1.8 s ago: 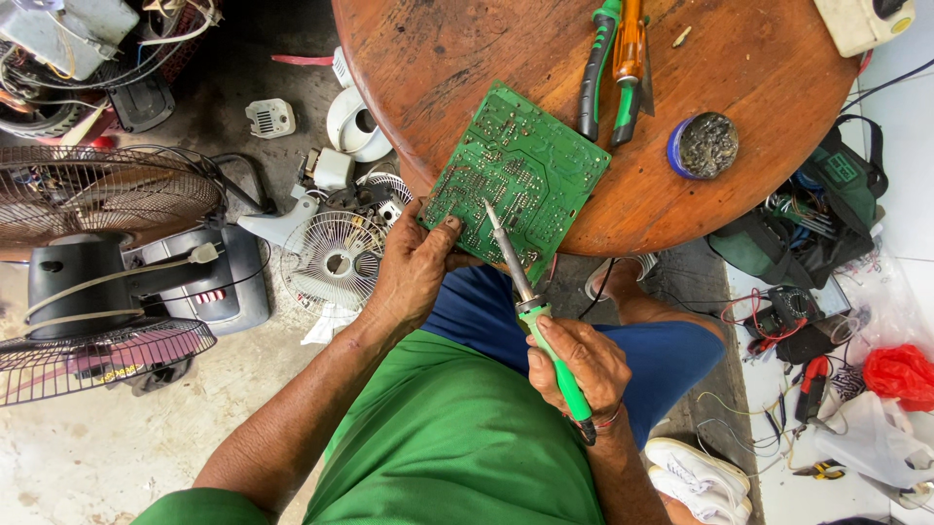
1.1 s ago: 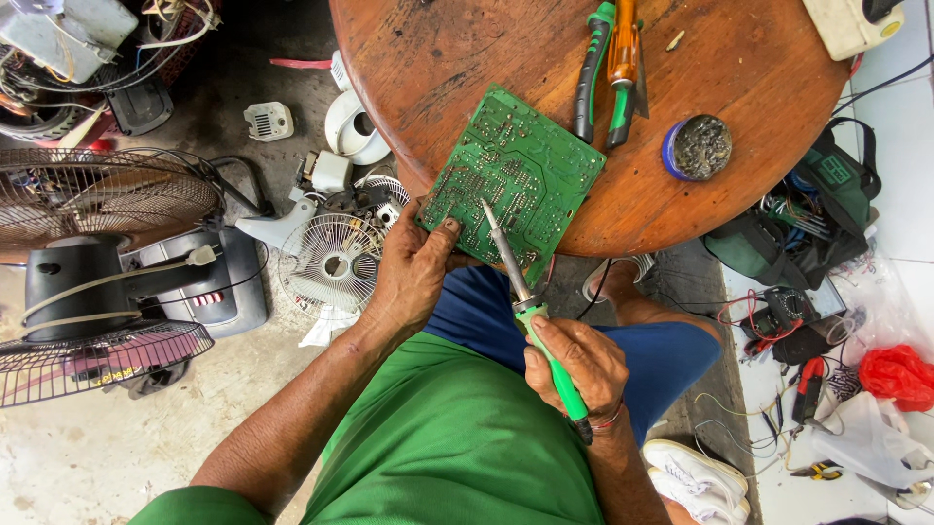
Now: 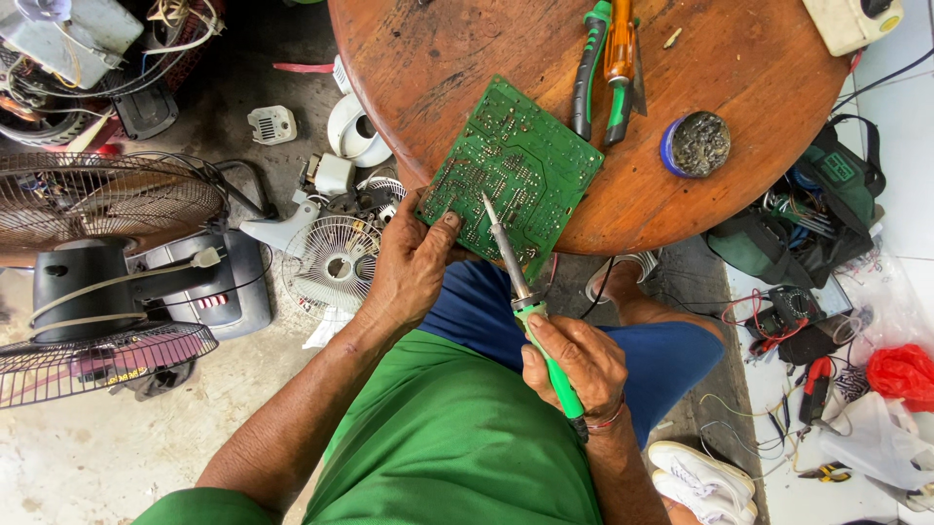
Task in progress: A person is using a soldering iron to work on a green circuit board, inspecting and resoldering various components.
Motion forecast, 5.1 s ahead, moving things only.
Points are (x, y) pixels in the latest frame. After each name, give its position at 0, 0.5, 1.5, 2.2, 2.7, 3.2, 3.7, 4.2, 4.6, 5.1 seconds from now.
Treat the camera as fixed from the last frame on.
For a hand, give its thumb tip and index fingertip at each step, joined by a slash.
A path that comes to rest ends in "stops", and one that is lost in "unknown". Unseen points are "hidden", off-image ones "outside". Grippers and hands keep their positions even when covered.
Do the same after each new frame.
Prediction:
left hand: (452, 208)/(447, 184) (459, 196)/(454, 173) (460, 188)/(457, 158) (452, 195)/(453, 166) (450, 201)/(445, 166) (451, 201)/(436, 159) (454, 203)/(439, 164) (454, 202)/(441, 166) (453, 206)/(440, 174) (454, 207)/(435, 166)
right hand: (526, 351)/(528, 321) (526, 351)/(528, 320) (541, 340)/(543, 305) (550, 349)/(554, 319) (541, 351)/(546, 319) (546, 354)/(551, 324) (542, 351)/(549, 320) stops

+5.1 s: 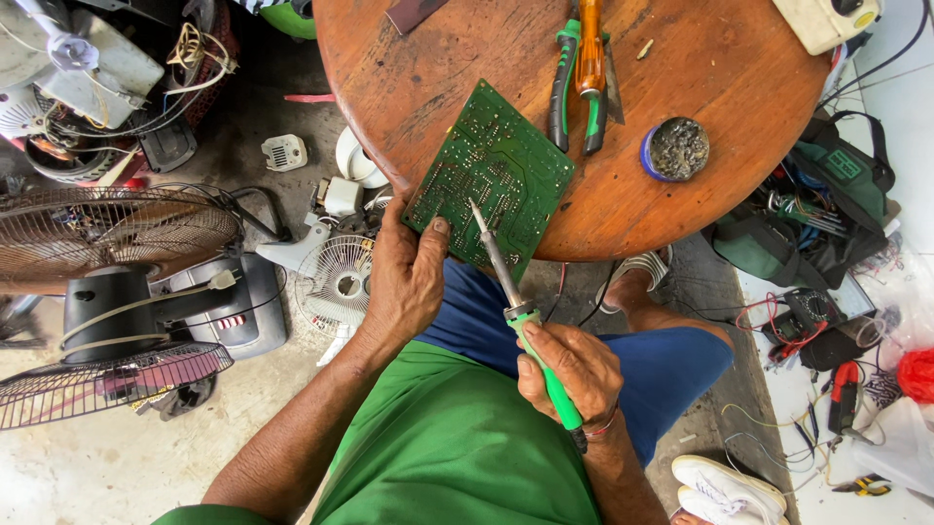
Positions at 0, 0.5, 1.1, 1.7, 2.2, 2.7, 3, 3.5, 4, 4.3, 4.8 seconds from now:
left hand: (439, 219)/(421, 182) (432, 222)/(427, 195) (436, 217)/(428, 193) (440, 217)/(436, 195) (444, 220)/(441, 198) (445, 223)/(436, 198) (447, 221)/(440, 194) (445, 223)/(440, 196) (445, 220)/(437, 191) stops

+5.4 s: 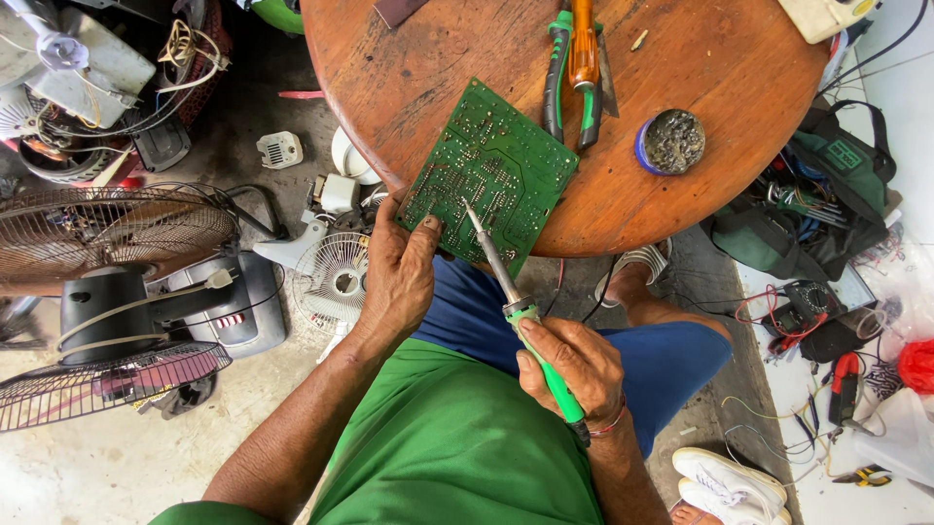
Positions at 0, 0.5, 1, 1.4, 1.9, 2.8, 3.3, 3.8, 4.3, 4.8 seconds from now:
green circuit board: (486, 178) (484, 180) (488, 172) (481, 183) (488, 178) (541, 172) (548, 166) (568, 170) (572, 168) (511, 128)
green-handled soldering iron: (521, 312) (521, 312) (527, 308) (519, 313) (533, 311) (617, 226) (616, 209) (659, 219) (662, 219) (661, 263)
left hand: (432, 217)/(425, 188) (428, 212)/(423, 187) (428, 212)/(421, 181) (426, 217)/(421, 189) (433, 217)/(428, 186) (497, 233)/(508, 201) (517, 258)/(514, 193) (538, 212)/(542, 184) (558, 201)/(566, 187) (505, 171)/(511, 162)
right hand: (521, 359)/(521, 327) (520, 360)/(520, 327) (527, 350)/(531, 322) (519, 350)/(520, 322) (532, 354)/(537, 326) (511, 276)/(563, 252) (524, 256)/(567, 241) (585, 258)/(609, 244) (588, 257)/(614, 240) (568, 319)/(615, 295)

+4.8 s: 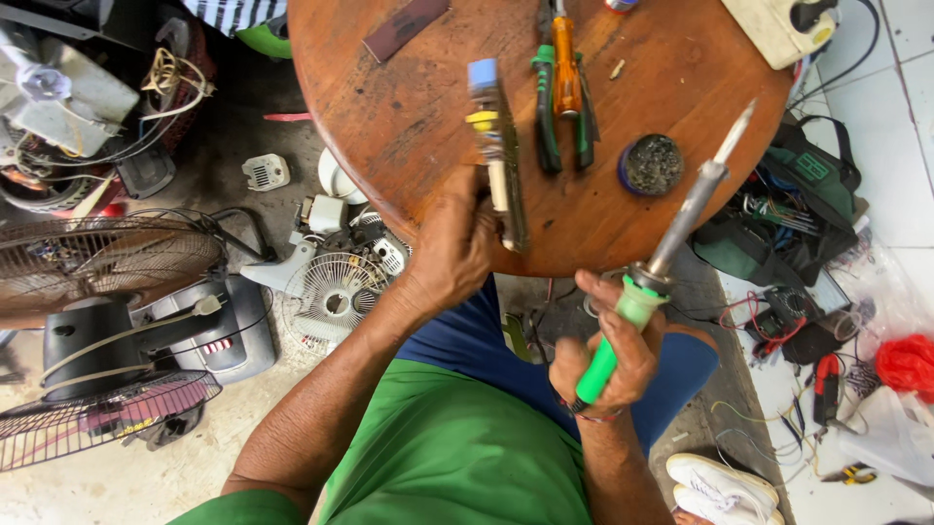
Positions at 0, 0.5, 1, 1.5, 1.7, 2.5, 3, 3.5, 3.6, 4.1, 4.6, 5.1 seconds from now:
green circuit board: (498, 155) (456, 187) (457, 191) (448, 201) (447, 204) (460, 185) (475, 160) (514, 138) (518, 133) (554, 135) (570, 136) (548, 133)
green-handled soldering iron: (647, 283) (541, 332) (537, 306) (526, 337) (514, 335) (587, 261) (577, 165) (633, 127) (636, 120) (675, 114) (698, 132) (668, 155)
left hand: (494, 196)/(499, 186) (440, 219)/(445, 201) (429, 228)/(442, 205) (408, 218)/(429, 193) (404, 220)/(427, 193) (429, 219)/(448, 195) (490, 195)/(502, 191) (526, 178)/(520, 159) (529, 175)/(524, 152) (546, 186)/(532, 158) (566, 177)/(559, 147) (565, 168)/(564, 151)
right hand: (561, 340)/(604, 315) (548, 415)/(557, 358) (534, 386)/(560, 344) (531, 387)/(554, 358) (521, 386)/(537, 355) (539, 310)/(565, 306) (545, 213)/(554, 202) (593, 179)/(606, 168) (596, 176)/(610, 163) (629, 166)/(649, 155) (647, 178)/(670, 172) (626, 196)/(644, 187)

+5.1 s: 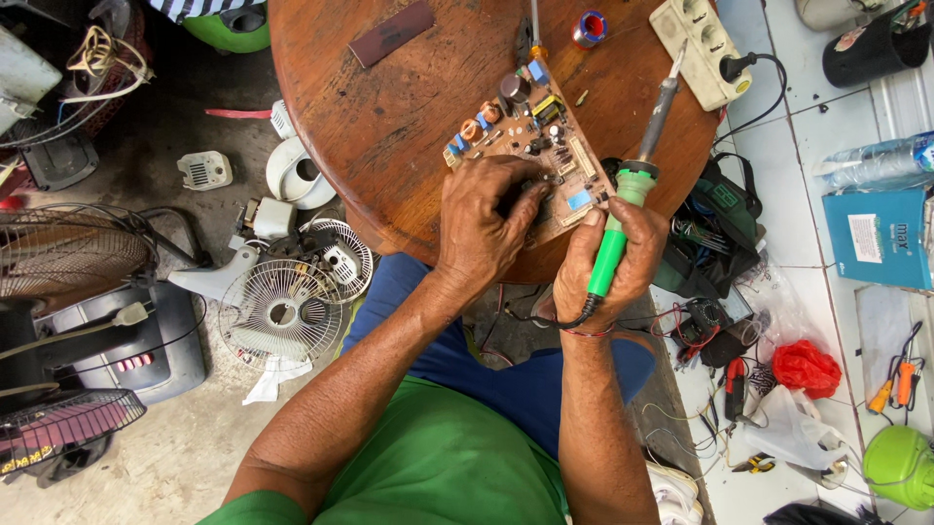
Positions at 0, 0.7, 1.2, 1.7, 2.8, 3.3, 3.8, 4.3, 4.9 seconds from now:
green circuit board: (531, 150) (531, 157) (530, 156) (479, 168) (435, 195) (430, 206) (428, 217) (439, 202) (427, 215)
green-handled soldering iron: (636, 176) (634, 192) (632, 195) (548, 230) (502, 344) (493, 348) (492, 359) (528, 299) (494, 358)
left hand: (545, 183)/(543, 167) (542, 190)/(533, 183) (543, 199)/(537, 183) (477, 208)/(481, 200) (407, 232)/(417, 226) (407, 244)/(415, 233) (402, 259)/(407, 252) (418, 241)/(428, 243) (408, 256)/(413, 258)
right hand: (599, 211)/(616, 204) (597, 224)/(620, 217) (590, 228)/(614, 221) (511, 276)/(530, 266) (504, 397)/(512, 356) (501, 396)/(505, 360) (501, 406)/(511, 368) (507, 365)/(523, 333) (502, 407)/(513, 374)

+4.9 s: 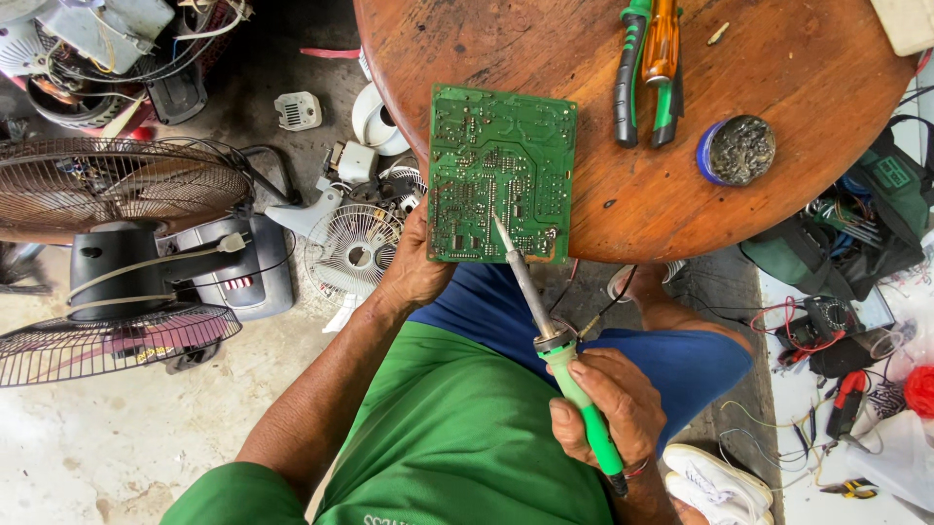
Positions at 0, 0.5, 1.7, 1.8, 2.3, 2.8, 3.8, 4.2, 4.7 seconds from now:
green circuit board: (501, 176) (506, 195) stops
green-handled soldering iron: (556, 347) (539, 349) (532, 349) (533, 349) (530, 349) (527, 348) (541, 344) (564, 329) (565, 329)
left hand: (475, 221)/(481, 223) (473, 236)/(480, 233) (476, 237)/(476, 241) (476, 239)/(485, 229) (476, 239)/(484, 228) (474, 235)/(475, 244) (476, 234)/(483, 239) (476, 235)/(486, 226) (477, 234)/(487, 224)
right hand: (558, 402)/(575, 369) (542, 397)/(554, 366) (534, 395)/(545, 365) (534, 395)/(544, 364) (530, 393)/(537, 364) (526, 387)/(522, 373) (543, 389)/(546, 363) (587, 365)/(582, 337) (589, 366)/(584, 336)

